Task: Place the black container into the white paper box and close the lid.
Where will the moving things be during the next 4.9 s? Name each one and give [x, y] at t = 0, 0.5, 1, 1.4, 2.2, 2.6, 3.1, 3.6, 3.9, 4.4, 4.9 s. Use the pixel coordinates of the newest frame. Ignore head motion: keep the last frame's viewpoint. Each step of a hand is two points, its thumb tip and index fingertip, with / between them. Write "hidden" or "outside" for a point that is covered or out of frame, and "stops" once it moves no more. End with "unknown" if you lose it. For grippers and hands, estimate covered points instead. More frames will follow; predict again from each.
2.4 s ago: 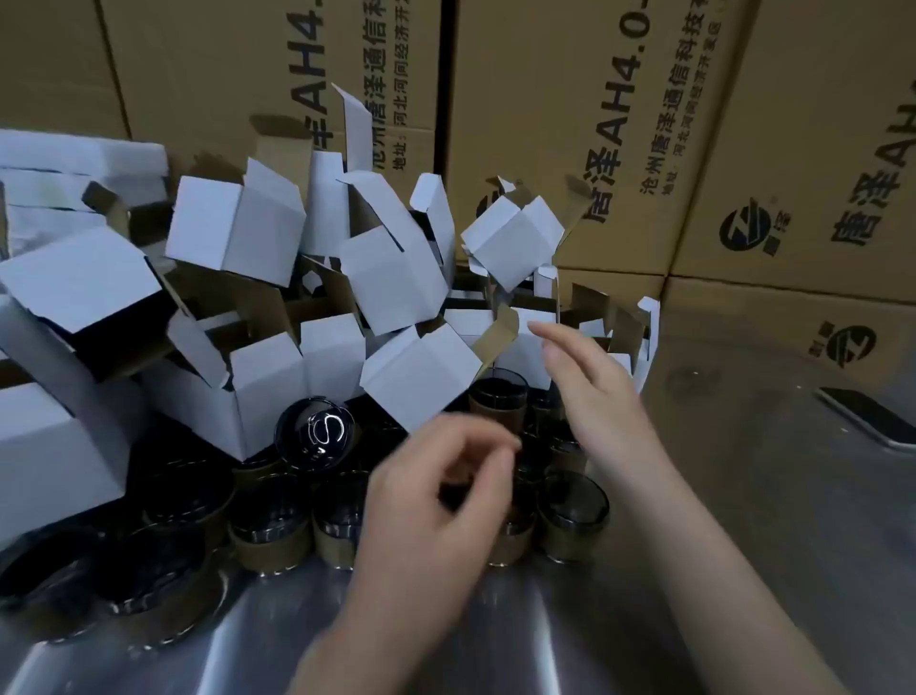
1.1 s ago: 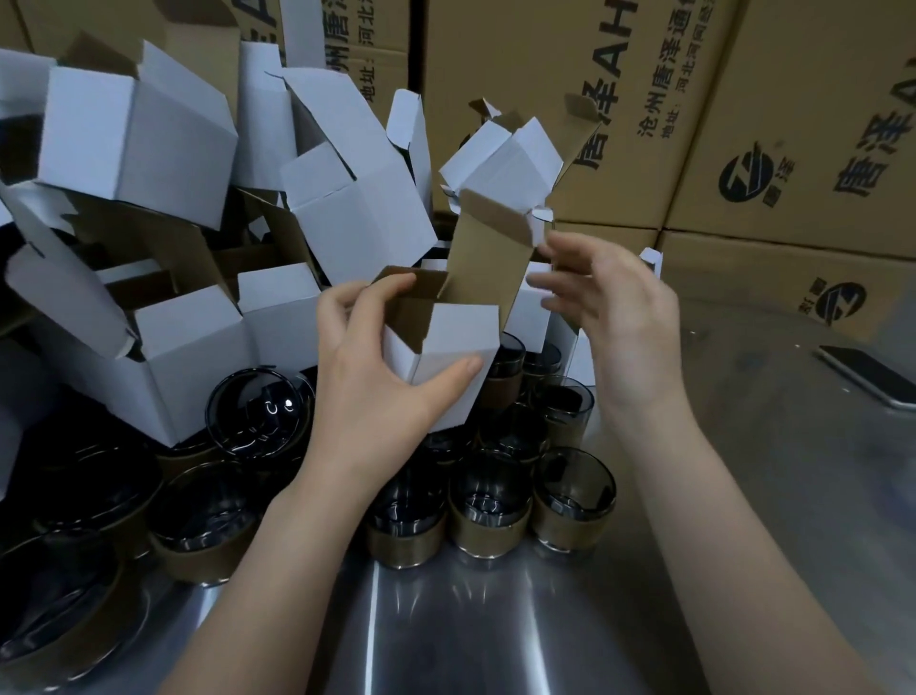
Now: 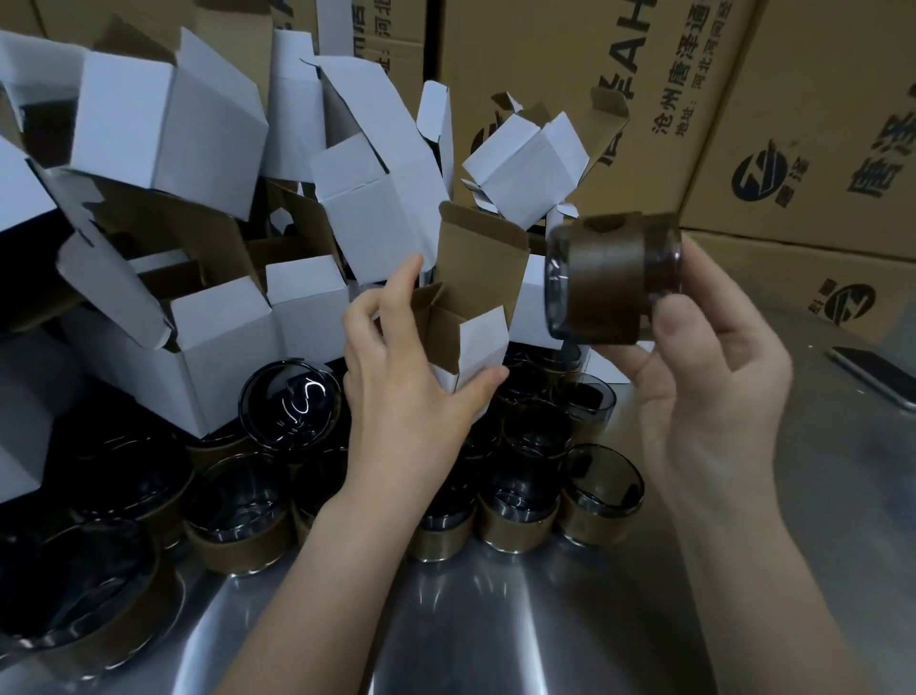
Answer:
white paper box: [461, 344] [463, 343] [469, 362] [477, 363] [476, 369] [476, 374] [473, 354] [475, 382] [471, 384] [477, 384] [480, 385]
black glass container with brown band: [613, 279] [451, 236] [466, 283] [463, 297] [448, 322] [448, 330] [455, 346] hidden hidden hidden hidden
left hand: [508, 369]/[426, 254] [501, 380]/[423, 287] [500, 390]/[420, 281] [514, 395]/[427, 281] [515, 397]/[440, 265] [517, 388]/[416, 264] [526, 374]/[450, 312] [445, 346]/[473, 347] [456, 334]/[431, 273] [466, 324]/[473, 300] [474, 342]/[486, 335]
right hand: [644, 292]/[651, 239] [470, 249]/[494, 198] [469, 307]/[481, 224] [464, 293]/[471, 269] [438, 361]/[450, 311] [455, 357]/[449, 329] [495, 329]/[531, 292] [497, 341]/[485, 294] [521, 322]/[475, 318] [494, 332]/[477, 312] [499, 349]/[482, 324]

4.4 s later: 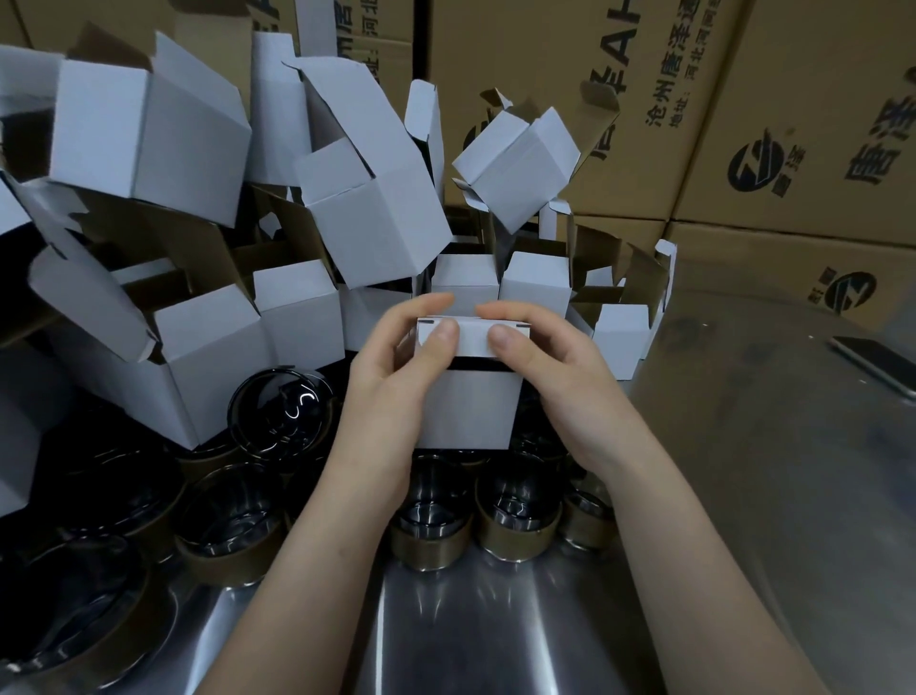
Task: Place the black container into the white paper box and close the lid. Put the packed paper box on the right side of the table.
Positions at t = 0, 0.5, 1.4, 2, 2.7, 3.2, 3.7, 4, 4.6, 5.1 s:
white paper box: [469, 387] [473, 388] [471, 382] [665, 290] [727, 337] [732, 330] [743, 314] stops
white paper box: [518, 166] [518, 166] [518, 166] [518, 166] [518, 166] [518, 166] [518, 166] [512, 166] [551, 110] [493, 356]
left hand: [456, 326]/[464, 302] [465, 344]/[477, 337] [453, 357]/[454, 311] [492, 367]/[512, 367] [504, 385]/[525, 388] [502, 387]/[516, 387] [500, 391]/[517, 387] [494, 390]/[511, 384] [467, 365]/[490, 353] [508, 361]/[427, 252]
right hand: [485, 333]/[468, 313] [491, 350]/[474, 325] [480, 351]/[466, 332] [676, 277]/[726, 245] [720, 343]/[762, 321] unknown

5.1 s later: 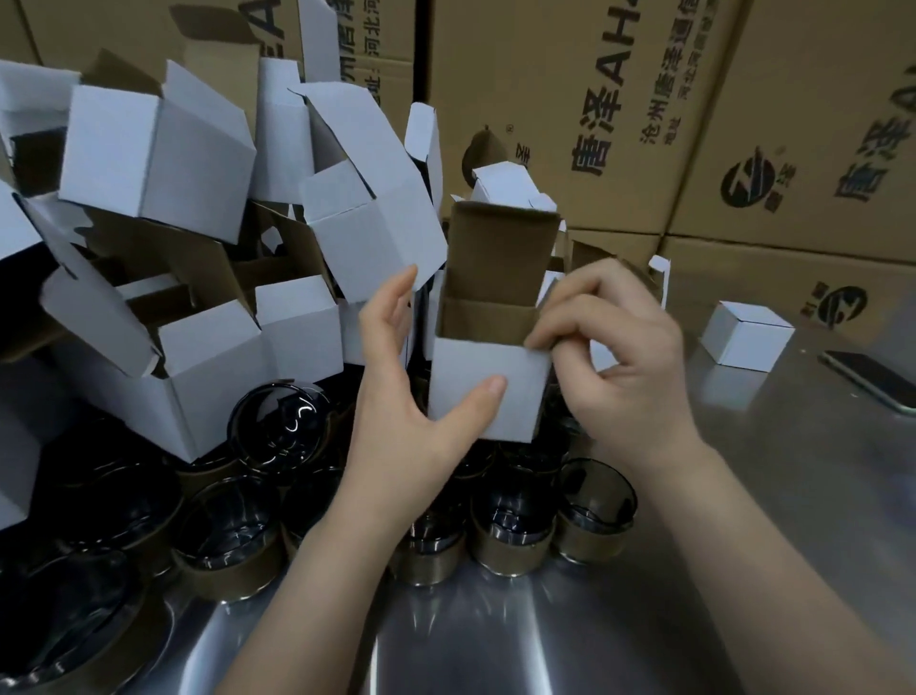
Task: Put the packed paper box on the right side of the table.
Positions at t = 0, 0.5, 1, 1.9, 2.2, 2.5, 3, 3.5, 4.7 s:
white paper box: [490, 373] [455, 367] [453, 365] [454, 376] [457, 377] [466, 381] [472, 384] [471, 383] [458, 386]
black glass container with brown band: [594, 512] [594, 512] [593, 510] [455, 289] [459, 315] [467, 331] [465, 348] [468, 354] hidden
left hand: [504, 378]/[426, 271] [487, 382]/[422, 279] [485, 385]/[415, 286] [489, 393]/[405, 305] [490, 393]/[406, 305] [494, 402]/[419, 301] [498, 407]/[438, 305] [492, 401]/[442, 299] [450, 345]/[406, 309]
right hand: [569, 331]/[534, 343] [581, 425]/[560, 393] [587, 547]/[555, 457] [476, 312]/[457, 235] [467, 341]/[436, 263] [458, 351]/[434, 285] [446, 375]/[456, 321] [444, 357]/[445, 330] [499, 323]/[460, 320]

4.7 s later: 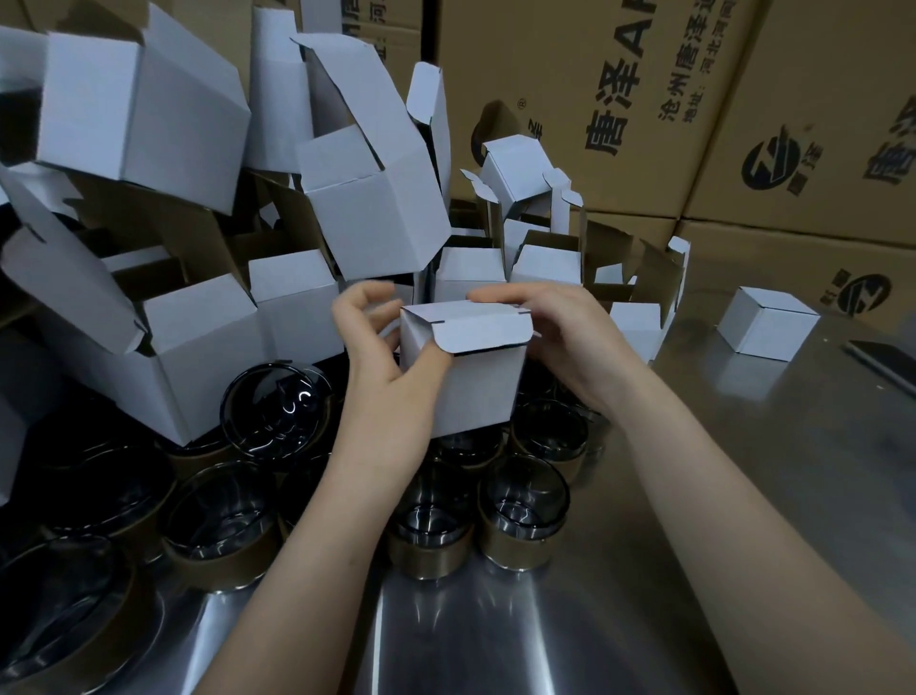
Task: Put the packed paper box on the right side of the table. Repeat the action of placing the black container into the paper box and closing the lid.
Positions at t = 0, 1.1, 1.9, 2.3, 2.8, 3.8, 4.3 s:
white paper box: [465, 370] [473, 374] [470, 374] [467, 370] hidden [775, 342] [804, 343]
left hand: [457, 325]/[411, 285] [471, 340]/[478, 310] [451, 339]/[472, 310] [450, 340]/[462, 304] [402, 309]/[455, 309] [476, 361]/[502, 357] [477, 364]/[502, 360]
right hand: [510, 303]/[469, 299] [489, 336]/[471, 304] [490, 334]/[467, 311] [486, 349]/[460, 319] [740, 235]/[731, 187] [783, 338]/[827, 338] [795, 271]/[803, 253]

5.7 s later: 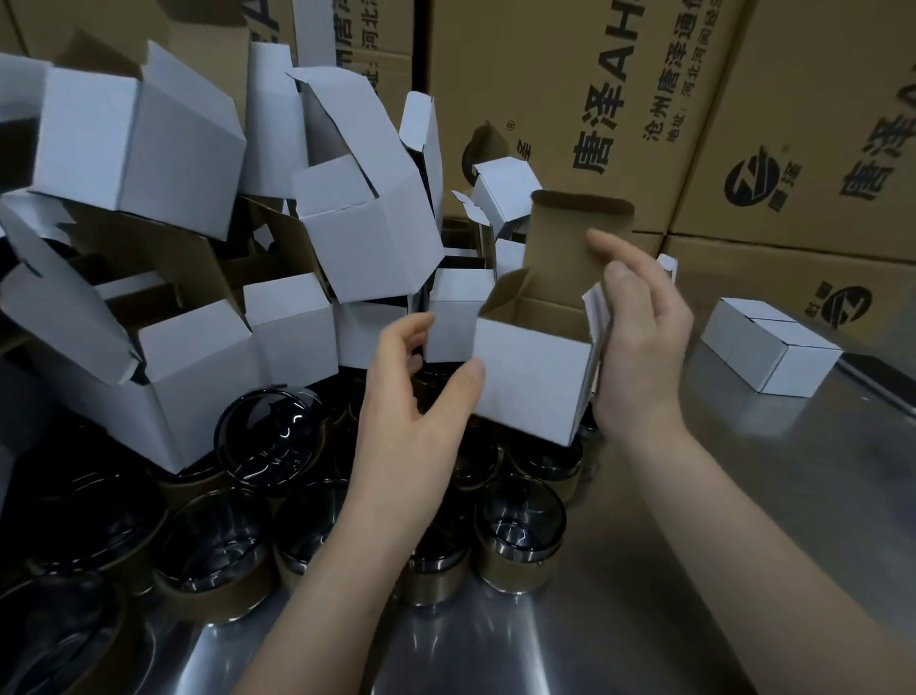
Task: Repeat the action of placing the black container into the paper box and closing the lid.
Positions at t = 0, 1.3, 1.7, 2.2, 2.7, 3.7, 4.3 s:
white paper box: [540, 361] [457, 409] [454, 404] [455, 399] [455, 398] [457, 399] [473, 405]
black glass container with brown band: [584, 429] [584, 429] [584, 429] [584, 429] [591, 425] [579, 324] [513, 288]
left hand: [482, 354]/[451, 307] [389, 340]/[424, 316] [453, 355]/[434, 314] [480, 373]/[430, 307] [484, 373]/[436, 306] [486, 373]/[436, 304] [510, 388]/[437, 286]
right hand: [611, 269]/[586, 238] [521, 325]/[483, 308] [534, 306]/[492, 291] [548, 369]/[564, 376] [557, 407]/[568, 383] [604, 309]/[576, 270] [557, 299]/[557, 220]

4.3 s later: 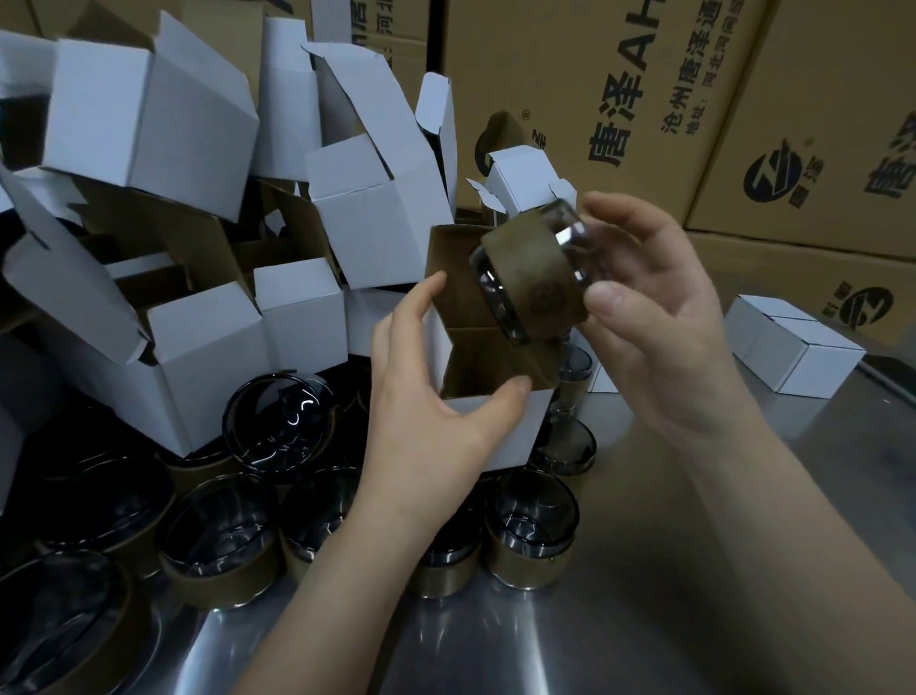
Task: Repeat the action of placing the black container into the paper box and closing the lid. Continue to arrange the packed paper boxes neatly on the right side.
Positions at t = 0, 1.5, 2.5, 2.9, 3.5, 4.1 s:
black glass container with brown band: [535, 272] [474, 360] [478, 366] [483, 365] hidden hidden
left hand: [526, 379]/[453, 272] [456, 388]/[454, 287] [454, 375]/[457, 289] [459, 360]/[465, 301] [461, 355]/[458, 322] [505, 352]/[466, 316]
right hand: [579, 286]/[581, 204] [450, 383]/[471, 309] [484, 314]/[464, 298] [495, 325]/[511, 277] [499, 336]/[487, 318] [522, 333]/[492, 308]

